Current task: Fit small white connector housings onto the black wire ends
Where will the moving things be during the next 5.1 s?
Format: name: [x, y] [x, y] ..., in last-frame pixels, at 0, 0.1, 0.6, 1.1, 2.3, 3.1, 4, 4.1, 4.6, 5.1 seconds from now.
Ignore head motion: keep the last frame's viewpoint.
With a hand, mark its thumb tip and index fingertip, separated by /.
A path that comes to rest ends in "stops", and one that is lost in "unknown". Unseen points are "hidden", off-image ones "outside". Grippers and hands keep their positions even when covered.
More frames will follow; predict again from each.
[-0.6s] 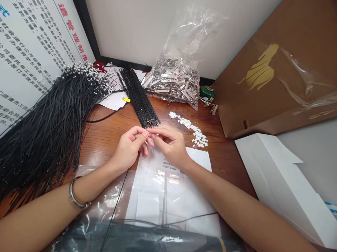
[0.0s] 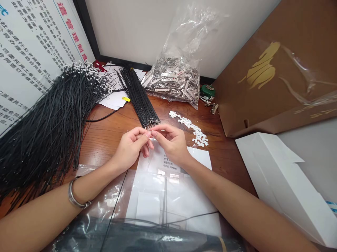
small white connector housing: hidden hidden [154, 127] [152, 129] [152, 131] [152, 132] [151, 131] [151, 130] [152, 131] [142, 145]
left hand: [155, 131]/[151, 138] [154, 131]/[152, 138] [155, 133]/[152, 140] [155, 134]/[150, 139] [155, 135]/[150, 139] [151, 132]/[149, 135] [152, 132]/[150, 135] [152, 132]/[150, 136] [152, 132]/[151, 135] [142, 125]/[139, 128]
right hand: [151, 132]/[150, 132] [152, 130]/[152, 131] [155, 128]/[155, 128] [152, 131]/[152, 131] [153, 133]/[152, 132] [153, 132]/[152, 126] [151, 135]/[152, 132] [150, 134]/[151, 132] [156, 132]/[152, 133] [145, 147]/[141, 146]

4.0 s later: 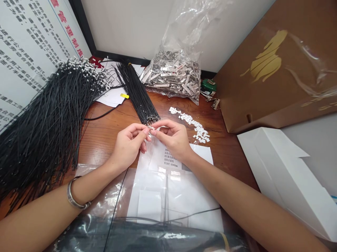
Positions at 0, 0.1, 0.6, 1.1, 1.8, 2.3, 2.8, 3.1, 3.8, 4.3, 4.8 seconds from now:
small white connector housing: [151, 128] [150, 128] [151, 129] [142, 143] [149, 127] stops
left hand: [151, 129]/[149, 133] [151, 129]/[150, 134] [152, 129]/[150, 132] [141, 122]/[138, 125] [149, 128]/[148, 130] [150, 129]/[148, 133] [152, 129]/[149, 132] [151, 129]/[150, 131] [153, 132]/[148, 135] stops
right hand: [150, 132]/[151, 129] [150, 131]/[151, 130] [156, 130]/[152, 131] [145, 145]/[141, 144] [153, 129]/[151, 131] [152, 130]/[151, 130] [152, 131]/[150, 131] [152, 128]/[153, 127] [152, 130]/[154, 129] stops

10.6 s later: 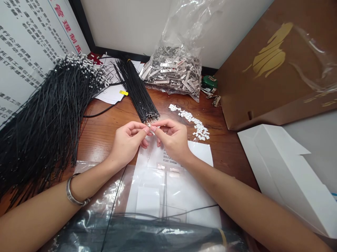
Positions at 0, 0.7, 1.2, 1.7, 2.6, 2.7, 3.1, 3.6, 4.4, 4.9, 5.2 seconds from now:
thin black wire: [121, 183] [120, 183] [120, 182] [122, 182] [85, 177] hidden hidden hidden hidden hidden hidden
thin black wire: hidden hidden hidden hidden hidden hidden hidden hidden [148, 154] [117, 198] [126, 197]
small white connector housing: [150, 126] [148, 128] [149, 126] [149, 126] [110, 102] hidden hidden hidden hidden hidden hidden
small white connector housing: hidden hidden hidden hidden [178, 113] [177, 113] [180, 109] [158, 118] [155, 127] [152, 133] [150, 137]
left hand: [151, 128]/[148, 130] [151, 129]/[148, 131] [152, 127]/[149, 130] [152, 127]/[149, 131] [118, 109]/[118, 111] unknown
right hand: [150, 127]/[151, 127] [149, 129]/[150, 130] [150, 127]/[151, 127] [149, 128]/[150, 128] [180, 115]/[178, 114] [180, 115]/[177, 115] [181, 109]/[179, 109] [159, 120]/[158, 119] [139, 154]/[143, 151] outside [149, 138]/[151, 139]

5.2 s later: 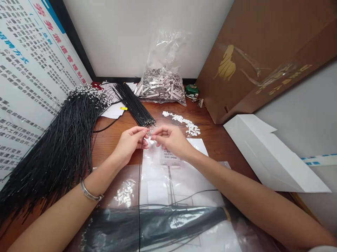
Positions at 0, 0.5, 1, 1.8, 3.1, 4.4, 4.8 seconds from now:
thin black wire: [140, 189] [144, 184] [148, 177] [147, 176] [147, 174] [143, 177] [144, 178]
small white connector housing: [152, 138] [152, 134] [152, 132] [153, 131] [154, 132] [154, 137] [154, 136]
left hand: [149, 130]/[150, 131] [153, 133]/[152, 132] [153, 133]/[153, 133] [154, 132]/[152, 135] [154, 135]/[153, 139] stops
right hand: [151, 139]/[152, 140] [151, 133]/[152, 132] [152, 132]/[153, 132] [154, 130]/[154, 131] [155, 131]/[156, 134] [153, 136]/[156, 139] [154, 134]/[156, 137]

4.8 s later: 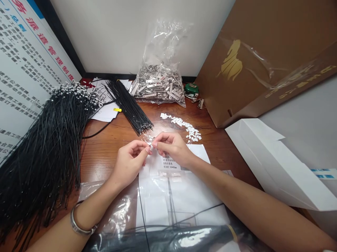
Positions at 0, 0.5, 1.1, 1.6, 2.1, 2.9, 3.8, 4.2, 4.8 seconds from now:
thin black wire: [140, 198] [134, 200] [132, 200] [132, 201] [130, 201] [131, 200] [130, 200] [139, 199] [160, 199]
right hand: [151, 144]/[154, 147] [150, 146]/[153, 148] [150, 147]/[154, 150] [149, 147]/[153, 149] [150, 146]/[152, 149] [152, 145]/[154, 154] [150, 144]/[151, 151] [152, 143]/[148, 143] [154, 145]/[146, 146]

